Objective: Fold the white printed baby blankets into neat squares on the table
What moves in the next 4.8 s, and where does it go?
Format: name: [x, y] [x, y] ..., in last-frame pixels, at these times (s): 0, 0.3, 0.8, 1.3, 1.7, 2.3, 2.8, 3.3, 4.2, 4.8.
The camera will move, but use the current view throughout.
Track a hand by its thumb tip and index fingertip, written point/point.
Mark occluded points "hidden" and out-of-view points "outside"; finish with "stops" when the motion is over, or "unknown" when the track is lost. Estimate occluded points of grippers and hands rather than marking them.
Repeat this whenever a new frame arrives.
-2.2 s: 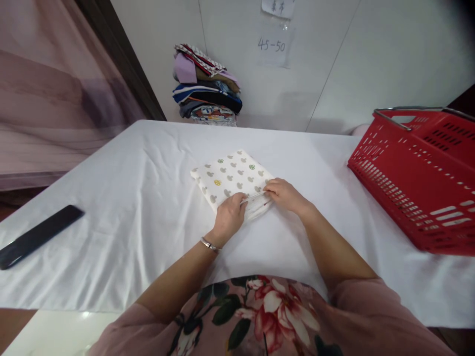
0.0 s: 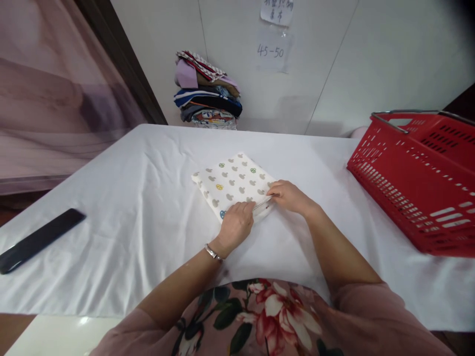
left hand: [249, 214]/[255, 206] [248, 215]/[255, 211] [255, 218]/[254, 214] [251, 212]/[250, 212] [252, 215]/[252, 209] [253, 218]/[257, 219] [258, 221]/[258, 222] [251, 214]/[251, 217] [252, 213]/[250, 198] [253, 213]/[250, 198]
right hand: [273, 197]/[266, 201] [273, 197]/[267, 201] [269, 204]/[266, 203] [268, 201]/[263, 201] [276, 199]/[269, 202] [276, 204]/[272, 207] [264, 208]/[260, 213] [266, 208]/[262, 213] [255, 202]/[252, 189] [250, 188]/[250, 176]

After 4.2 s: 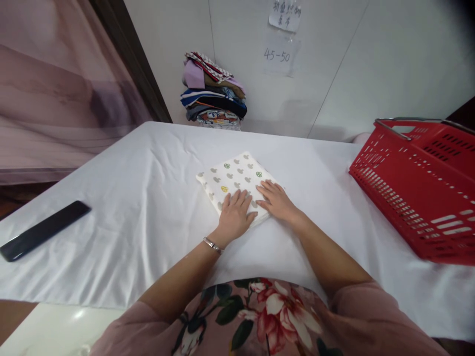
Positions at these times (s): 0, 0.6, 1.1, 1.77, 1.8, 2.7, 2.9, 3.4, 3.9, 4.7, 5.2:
folded white printed baby blanket: [240, 185] [238, 187] [239, 191] [240, 192] stops
left hand: [255, 213]/[253, 197] [256, 213]/[253, 197] [256, 213]/[252, 197] [232, 185]/[225, 175] [231, 184]/[223, 175] [227, 183]/[220, 173] unknown
right hand: [257, 201]/[255, 189] [253, 188]/[254, 176] [242, 185]/[243, 174] [244, 184]/[243, 177] [244, 184]/[243, 177] [236, 179]/[237, 170] [237, 180]/[237, 170] [241, 183]/[240, 174] [250, 187]/[251, 176] [257, 182]/[259, 172] [260, 180]/[263, 171]

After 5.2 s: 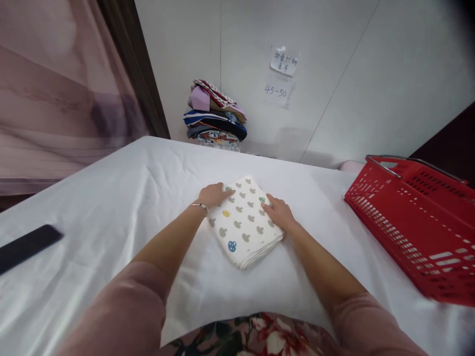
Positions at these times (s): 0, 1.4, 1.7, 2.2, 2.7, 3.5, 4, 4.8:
folded white printed baby blanket: [244, 220] [241, 200] [235, 221] [233, 214] [232, 219] stops
left hand: [234, 191]/[225, 188] [211, 201]/[212, 191] [195, 229]/[196, 221] [204, 202]/[199, 192] [187, 216]/[189, 217] [187, 236]/[195, 223] [194, 237]/[197, 218] [192, 236]/[204, 220]
right hand: [264, 205]/[266, 195] [272, 223]/[263, 211] [264, 246]/[250, 240] [248, 247]/[234, 237] [242, 256]/[228, 245] [245, 256]/[235, 249] [246, 258]/[234, 246] [246, 259]/[231, 249]

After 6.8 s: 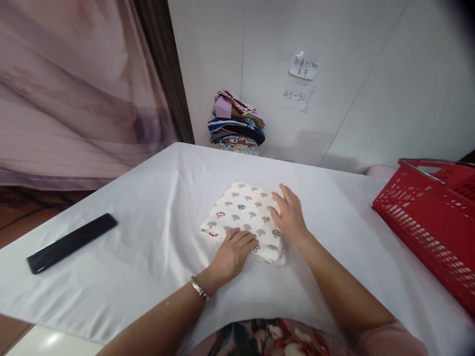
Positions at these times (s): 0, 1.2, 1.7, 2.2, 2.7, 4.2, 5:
folded white printed baby blanket: [246, 219] [254, 222] [252, 222] [255, 218] [250, 219] [253, 209] [254, 214]
left hand: [246, 249]/[261, 244] [210, 234]/[223, 218] [221, 241]/[238, 230] [238, 216]/[239, 206] [238, 218]/[237, 207] [233, 184]/[231, 175] [251, 241]/[253, 225]
right hand: [272, 208]/[270, 195] [267, 215]/[266, 205] [264, 219]/[261, 210] [237, 263]/[232, 234] [256, 232]/[253, 219] [287, 218]/[288, 205] [284, 229]/[285, 214]

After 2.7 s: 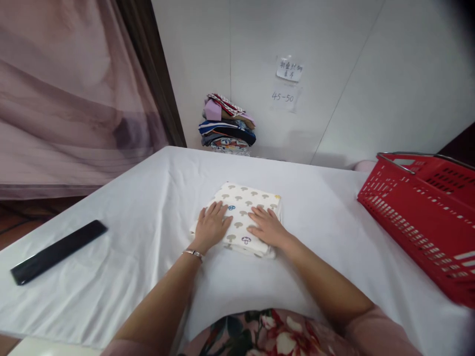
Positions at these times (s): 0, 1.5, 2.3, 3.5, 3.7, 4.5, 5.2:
left hand: [230, 217]/[229, 207] [225, 185]/[222, 177] [243, 239]/[244, 223] [220, 239]/[226, 232] [225, 238]/[230, 233] [224, 236]/[225, 241] [218, 220]/[216, 221]
right hand: [248, 230]/[245, 218] [277, 215]/[278, 202] [275, 225]/[276, 211] [267, 235]/[262, 232] [264, 237]/[257, 233] [266, 236]/[260, 237] [267, 236]/[258, 233]

